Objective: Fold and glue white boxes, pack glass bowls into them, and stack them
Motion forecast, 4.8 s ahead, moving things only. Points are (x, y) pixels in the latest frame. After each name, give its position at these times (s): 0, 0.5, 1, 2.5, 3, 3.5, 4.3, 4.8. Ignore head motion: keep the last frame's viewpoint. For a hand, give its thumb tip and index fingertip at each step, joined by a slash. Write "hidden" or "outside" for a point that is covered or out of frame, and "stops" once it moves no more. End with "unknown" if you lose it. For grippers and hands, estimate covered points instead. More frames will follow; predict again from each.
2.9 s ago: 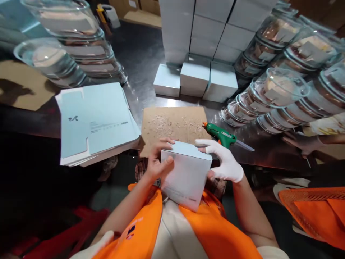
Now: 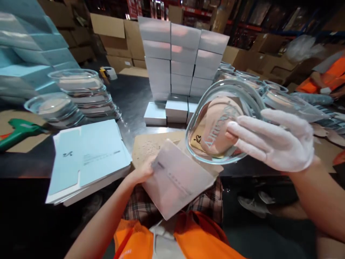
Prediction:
white cardboard box: (178, 178) (175, 176) (172, 173) (174, 183) (175, 182) (170, 186) (173, 188) (169, 188)
green hot glue gun: (200, 150) (200, 150) (200, 150) (213, 169) (211, 165) (208, 162) (198, 149) (198, 149)

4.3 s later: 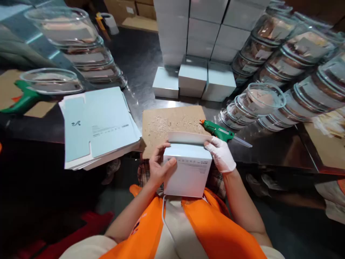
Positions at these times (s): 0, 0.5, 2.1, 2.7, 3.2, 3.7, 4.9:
white cardboard box: (186, 170) (182, 170) (165, 69) stops
white cardboard box: (100, 124) (100, 124) (169, 133) (168, 183) (181, 167) (194, 176) (179, 158)
green hot glue gun: (218, 132) (218, 132) (218, 132) (218, 132) (218, 132) (218, 132) (249, 134)
left hand: (174, 157)/(169, 145) (177, 162)/(176, 159) (122, 154)/(125, 144) (157, 188)/(158, 165) (171, 182)/(163, 175) (178, 193)/(173, 172) (171, 159)/(167, 152)
right hand: (205, 142)/(198, 140) (195, 163)/(190, 155) (207, 150)/(208, 135) (185, 190)/(173, 192) (199, 195)/(212, 156) (206, 171)/(211, 160) (225, 152)/(227, 157)

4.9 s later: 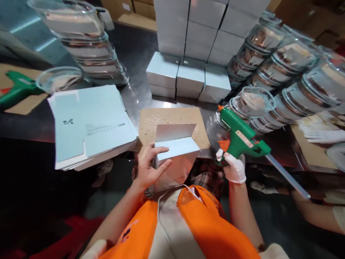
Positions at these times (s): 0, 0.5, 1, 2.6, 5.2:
white cardboard box: (176, 158) (182, 159) (179, 159) (172, 164) (189, 147)
green hot glue gun: (243, 135) (230, 146) (220, 155) (214, 134) (214, 134)
glass bowl with lid: (257, 101) (257, 101) (257, 101) (257, 101) (186, 150)
left hand: (169, 159)/(165, 152) (180, 159)/(177, 153) (176, 161)/(173, 153) (146, 148)/(146, 147) (173, 164)/(162, 138)

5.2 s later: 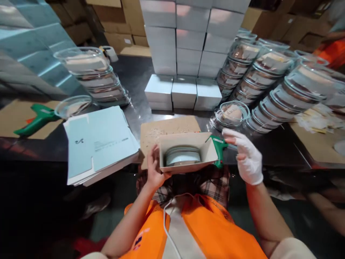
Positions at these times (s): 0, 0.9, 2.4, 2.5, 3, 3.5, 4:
white cardboard box: (186, 153) (183, 160) (182, 171) (181, 170) (187, 172) (185, 175) (185, 175)
green hot glue gun: (218, 146) (213, 142) hidden (219, 147) (211, 138) stops
left hand: (172, 170)/(161, 147) (177, 179)/(170, 162) (177, 169)/(172, 162) (175, 168)/(171, 161) (178, 170)/(173, 161) (176, 163)/(172, 159) (170, 158)/(168, 159)
right hand: (232, 154)/(219, 141) (213, 157)/(219, 155) unknown

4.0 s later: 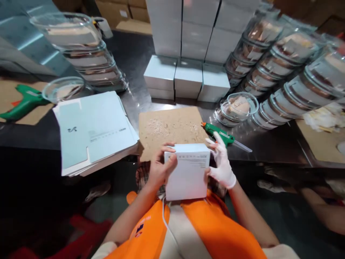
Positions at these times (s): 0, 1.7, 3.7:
white cardboard box: (187, 172) (221, 68) (221, 68)
white cardboard box: (95, 130) (50, 73) (190, 168)
left hand: (172, 154)/(169, 154) (80, 157)/(65, 149) (180, 193)/(178, 170)
right hand: (202, 174)/(208, 152) (209, 153)/(203, 152) (206, 167)/(199, 162)

